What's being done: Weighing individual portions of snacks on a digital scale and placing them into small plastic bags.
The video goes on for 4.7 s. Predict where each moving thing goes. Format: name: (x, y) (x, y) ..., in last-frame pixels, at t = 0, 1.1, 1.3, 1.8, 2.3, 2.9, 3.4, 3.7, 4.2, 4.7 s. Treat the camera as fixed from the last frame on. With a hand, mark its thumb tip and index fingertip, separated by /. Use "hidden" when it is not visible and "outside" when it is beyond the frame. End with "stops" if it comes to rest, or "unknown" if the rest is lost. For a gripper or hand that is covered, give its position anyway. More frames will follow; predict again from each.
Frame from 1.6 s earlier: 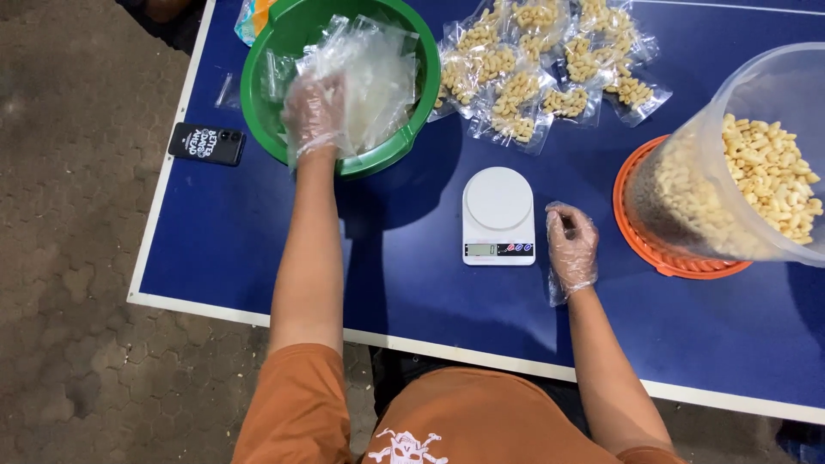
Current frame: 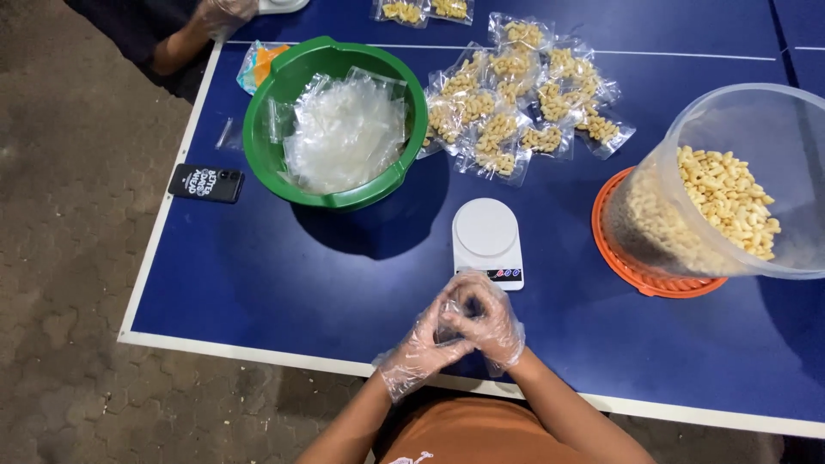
small clear plastic bag: (460, 316) (426, 277) (422, 261) (434, 248) (472, 251) (497, 276) (505, 277) (493, 321) hidden hidden
handful of yellow puffed snacks: hidden hidden hidden hidden (710, 182) (509, 264) hidden hidden hidden hidden
left hand: (470, 341)/(457, 284) (432, 274)/(427, 257) (436, 258)/(418, 237) (462, 256)/(427, 205) (506, 254)/(477, 232) (541, 288)/(514, 257) (530, 304)/(515, 258) (529, 324)/(514, 274) (532, 340)/(518, 286) (515, 343)/(501, 286)
right hand: (442, 315)/(460, 308) (712, 189)/(716, 179) (713, 201)/(714, 201) (705, 217)/(718, 232) (670, 189)/(666, 186) (506, 271)/(501, 256) (509, 264)/(500, 240) (494, 304)/(468, 280) (488, 335)/(467, 299) (468, 334)/(450, 303)

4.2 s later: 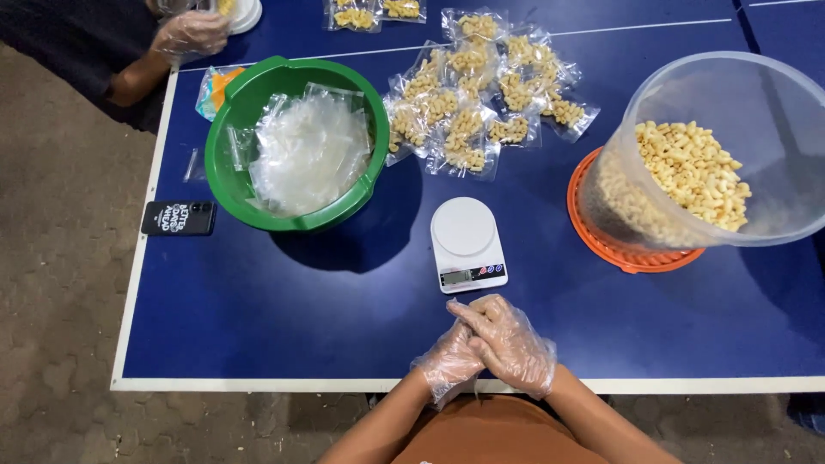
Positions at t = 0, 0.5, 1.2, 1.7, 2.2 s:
left hand: (520, 340)/(501, 287) (503, 345)/(484, 289) (440, 357)/(449, 321) (476, 337)/(467, 330) (474, 334)/(470, 297)
right hand: (475, 342)/(452, 306) (455, 343)/(434, 314) (431, 352)/(411, 333) (446, 316)/(423, 291) (436, 339)/(440, 307)

